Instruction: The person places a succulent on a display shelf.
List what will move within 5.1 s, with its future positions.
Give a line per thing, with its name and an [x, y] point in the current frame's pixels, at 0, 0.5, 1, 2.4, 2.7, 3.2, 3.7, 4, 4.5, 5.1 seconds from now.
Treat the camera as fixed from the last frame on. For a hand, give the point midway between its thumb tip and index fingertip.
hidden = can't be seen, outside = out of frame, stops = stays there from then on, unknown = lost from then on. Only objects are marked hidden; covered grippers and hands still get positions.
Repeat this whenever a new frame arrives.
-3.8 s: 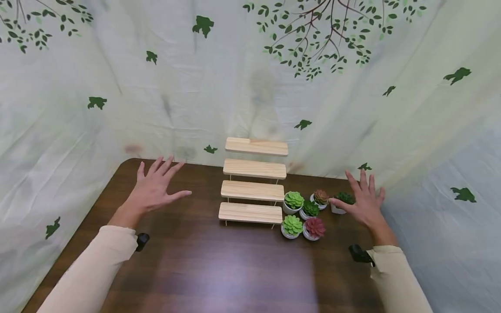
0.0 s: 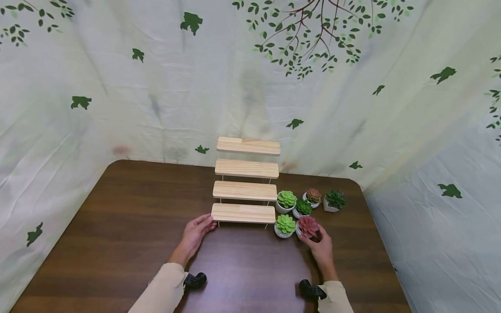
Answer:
red succulent in white pot: [307, 228] [313, 228] [311, 221] [248, 207] [238, 208] [229, 208] [222, 206] stops
right hand: [297, 228] [302, 228] [302, 222] [238, 209] [231, 209] [222, 209] [216, 208] [216, 208] [224, 209] [256, 207]

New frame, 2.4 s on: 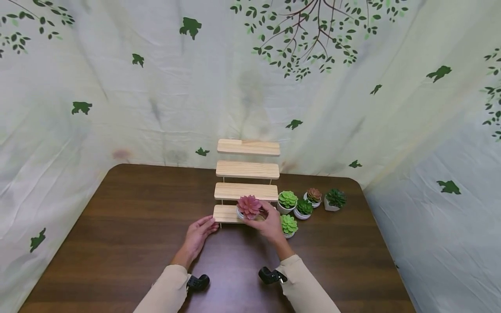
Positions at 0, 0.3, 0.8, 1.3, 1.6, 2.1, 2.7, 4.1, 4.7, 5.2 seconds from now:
red succulent in white pot: [249, 208] [239, 209] [230, 209] [224, 208] stops
right hand: [240, 210] [232, 210] [223, 210] [218, 210] [218, 210] [225, 210] [257, 208] [284, 223] stops

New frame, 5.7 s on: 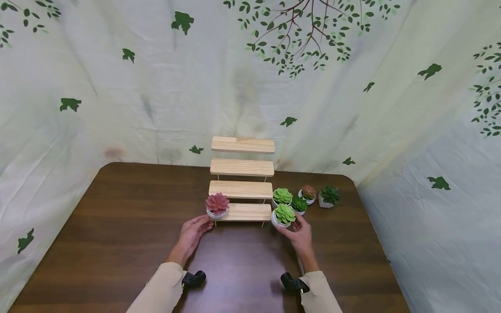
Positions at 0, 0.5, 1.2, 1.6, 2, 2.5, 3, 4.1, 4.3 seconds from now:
light green succulent in short white pot: [283, 217] [266, 210] [245, 209] [241, 207] stops
right hand: [277, 217] [258, 211] [239, 210] [237, 208] [236, 208] [253, 209] [283, 207] [290, 208] [290, 208]

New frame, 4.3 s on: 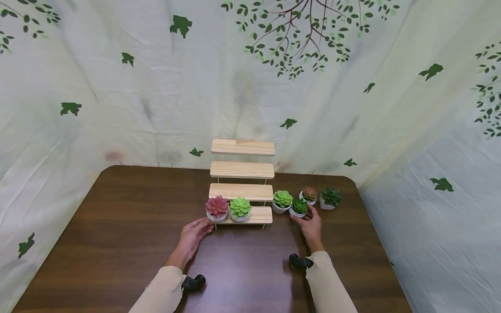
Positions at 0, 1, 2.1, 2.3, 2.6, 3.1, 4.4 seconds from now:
dark green succulent in round white pot: [298, 208] [302, 214] [268, 211] [266, 210] [263, 210] stops
right hand: [291, 210] [294, 215] [262, 212] [260, 213] [258, 212] [261, 213] [277, 205]

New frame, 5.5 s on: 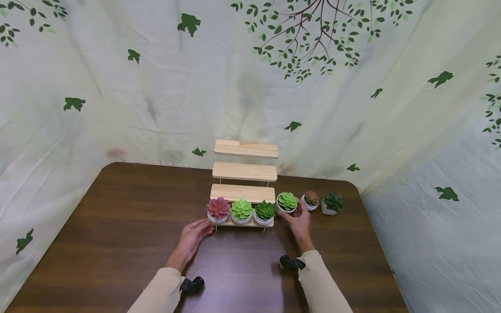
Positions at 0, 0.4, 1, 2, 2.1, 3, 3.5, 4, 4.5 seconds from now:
light green succulent in tall white pot: [287, 203] [290, 198] [286, 188] [242, 182] [238, 182] [224, 183] stops
right hand: [279, 204] [284, 199] [279, 188] [235, 182] [231, 182] [218, 183] [216, 185] [216, 186] [230, 180]

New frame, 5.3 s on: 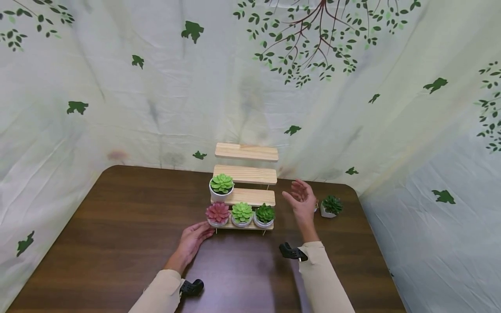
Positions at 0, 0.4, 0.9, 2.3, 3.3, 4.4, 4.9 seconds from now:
brown succulent in white pot: [315, 204] [315, 204] [310, 203] [306, 205] [297, 200] [259, 188] [250, 189]
right hand: [283, 185] [299, 193] [306, 203] [299, 206] [291, 202] [254, 189] [246, 190]

